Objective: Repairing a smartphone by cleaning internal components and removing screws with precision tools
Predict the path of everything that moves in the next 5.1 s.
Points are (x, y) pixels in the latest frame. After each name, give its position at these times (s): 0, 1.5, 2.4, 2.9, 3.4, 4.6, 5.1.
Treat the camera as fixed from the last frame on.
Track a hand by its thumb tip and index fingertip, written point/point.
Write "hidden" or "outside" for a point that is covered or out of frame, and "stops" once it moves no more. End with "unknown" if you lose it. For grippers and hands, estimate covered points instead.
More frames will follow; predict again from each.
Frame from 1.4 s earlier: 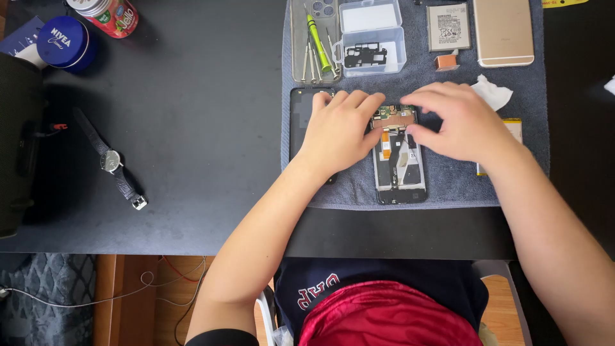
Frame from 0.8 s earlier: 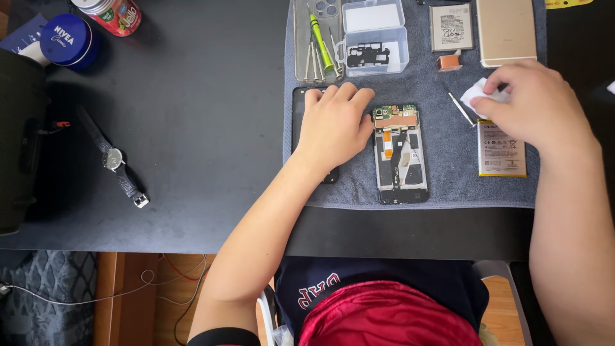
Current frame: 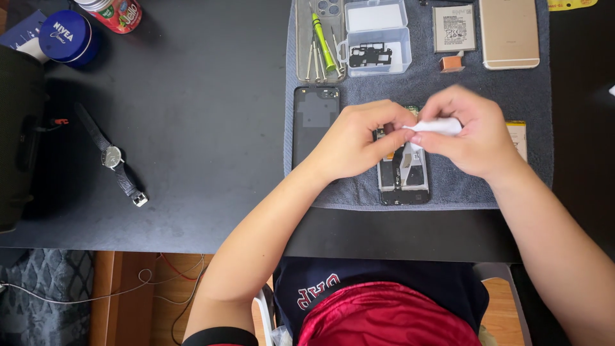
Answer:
white cleaning wipe: (435, 127) (395, 117) (397, 118) (396, 120) (397, 123) hidden (489, 59)
left hand: (408, 132)/(414, 133) (366, 121)/(371, 124) (367, 130)/(377, 130) (369, 130)/(378, 130) (369, 131)/(379, 130) (363, 108)/(364, 110) (353, 100)/(354, 100)
right hand: (413, 139)/(425, 122) (406, 124)/(399, 125) (407, 125)/(403, 128) (406, 127)/(400, 131) (407, 129)/(401, 132) (442, 104)/(443, 97) (458, 114)/(466, 113)

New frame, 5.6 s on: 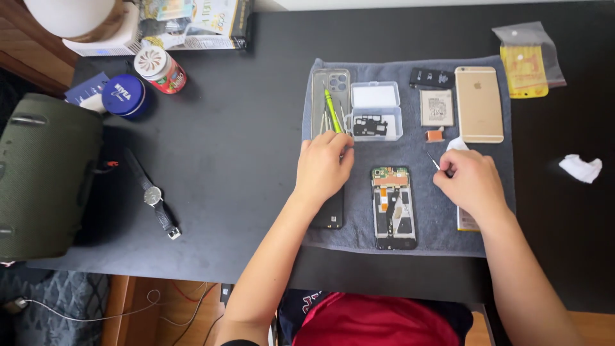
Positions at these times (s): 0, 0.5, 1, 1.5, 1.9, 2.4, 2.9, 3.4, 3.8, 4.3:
black motherboard cover plate: (370, 126) (370, 126) (370, 126) (370, 126) (385, 124) (395, 132) (397, 164) (398, 175) stops
left hand: (347, 151)/(349, 149) (326, 146)/(329, 149) (355, 148)/(351, 146) (372, 130)/(383, 120) (379, 127)/(384, 120) (381, 133)/(384, 135) (385, 166)/(393, 165) (381, 170)/(387, 171) (384, 165)/(387, 152) (382, 169)/(397, 157)
right hand: (442, 174)/(448, 174) (446, 168)/(454, 171) (431, 170)/(435, 169) (431, 169)/(434, 169) (429, 171)/(432, 170) (428, 166)/(435, 154) (412, 167)/(411, 158) (420, 170)/(419, 163) (403, 192)/(413, 143) (402, 192)/(411, 153)

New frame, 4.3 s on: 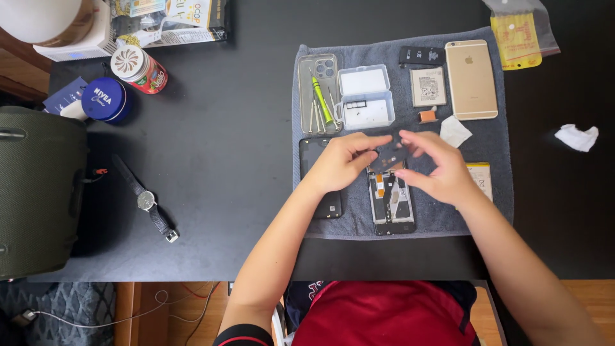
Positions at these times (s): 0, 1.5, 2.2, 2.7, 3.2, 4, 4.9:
left hand: (373, 153)/(387, 139) (354, 158)/(366, 159) (359, 162)/(366, 160) (369, 169)/(369, 158) (374, 175)/(376, 160) (370, 174)/(372, 169) (371, 169)/(378, 164)
right hand: (396, 174)/(401, 133) (397, 173)/(393, 150) (396, 168)/(394, 156) stops

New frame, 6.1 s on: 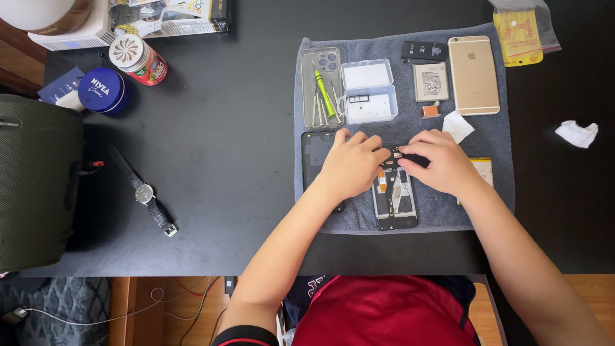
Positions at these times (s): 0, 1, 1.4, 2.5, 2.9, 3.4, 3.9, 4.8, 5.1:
left hand: (377, 168)/(382, 159) (365, 156)/(366, 154) (366, 164)/(363, 166) (370, 164)/(371, 160) (379, 169)/(376, 167) (381, 164)/(377, 165) (384, 169)/(382, 161) (384, 167)/(388, 159) (382, 168)/(386, 157)
right hand: (402, 161)/(401, 152) (421, 146)/(419, 140) (404, 164)/(402, 154) (400, 166)/(400, 153) (400, 166)/(400, 153) (399, 167)/(400, 154) (399, 166)/(402, 156) (395, 106)/(397, 106) (389, 101)/(392, 102)

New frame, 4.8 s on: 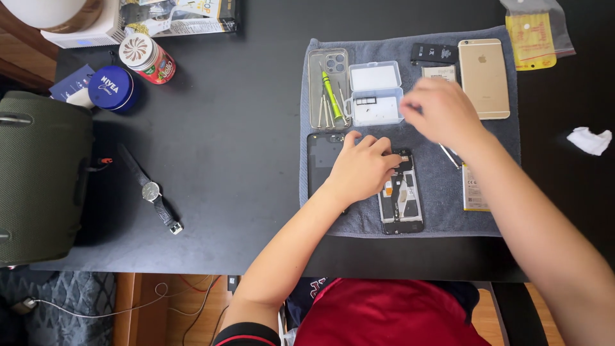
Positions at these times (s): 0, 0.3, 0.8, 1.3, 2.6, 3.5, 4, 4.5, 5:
thin silver precision screwdriver: (449, 156) (449, 156) (449, 156) hidden hidden (443, 150) (417, 131) (410, 130) (405, 134)
left hand: (389, 171)/(394, 162) (388, 171)/(392, 160) (388, 170)/(392, 156) (390, 169)/(393, 153) (402, 160)/(401, 160) (387, 146)/(389, 148) (380, 137)/(382, 136) (383, 140)/(385, 142) (384, 146)/(385, 148)
right hand: (402, 109)/(404, 108) (397, 103)/(399, 105) (394, 105)/(400, 106) (415, 134)/(417, 133) (408, 162)/(407, 160) (450, 158)/(450, 163) (429, 134)/(427, 136) (422, 127)/(421, 128) (415, 132)/(412, 137)

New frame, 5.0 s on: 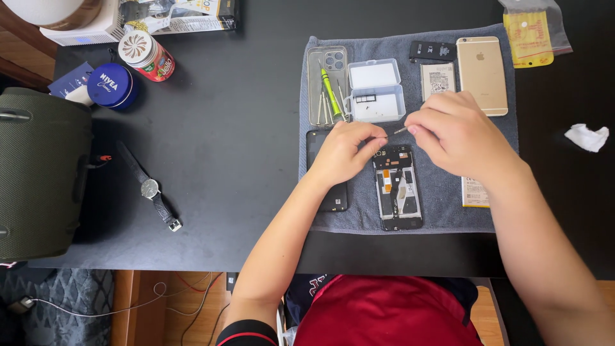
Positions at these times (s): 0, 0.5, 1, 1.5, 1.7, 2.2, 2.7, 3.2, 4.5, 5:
thin silver precision screwdriver: (405, 129) (384, 138) (384, 140) (382, 142) (383, 142) (382, 142) hidden hidden hidden hidden
left hand: (383, 140)/(384, 143) (375, 150)/(377, 148) (377, 149)/(375, 149) (376, 151)/(374, 150) (375, 150)/(375, 150) (364, 148)/(368, 149) (379, 171)/(372, 150) stops
right hand: (414, 126)/(411, 131) (388, 131)/(392, 140) (385, 133)/(390, 142) (384, 135)/(388, 144) (385, 135)/(388, 143) (385, 135)/(391, 143) (383, 135)/(387, 146) (381, 134)/(389, 144) (379, 135)/(376, 138) (380, 134)/(375, 137)

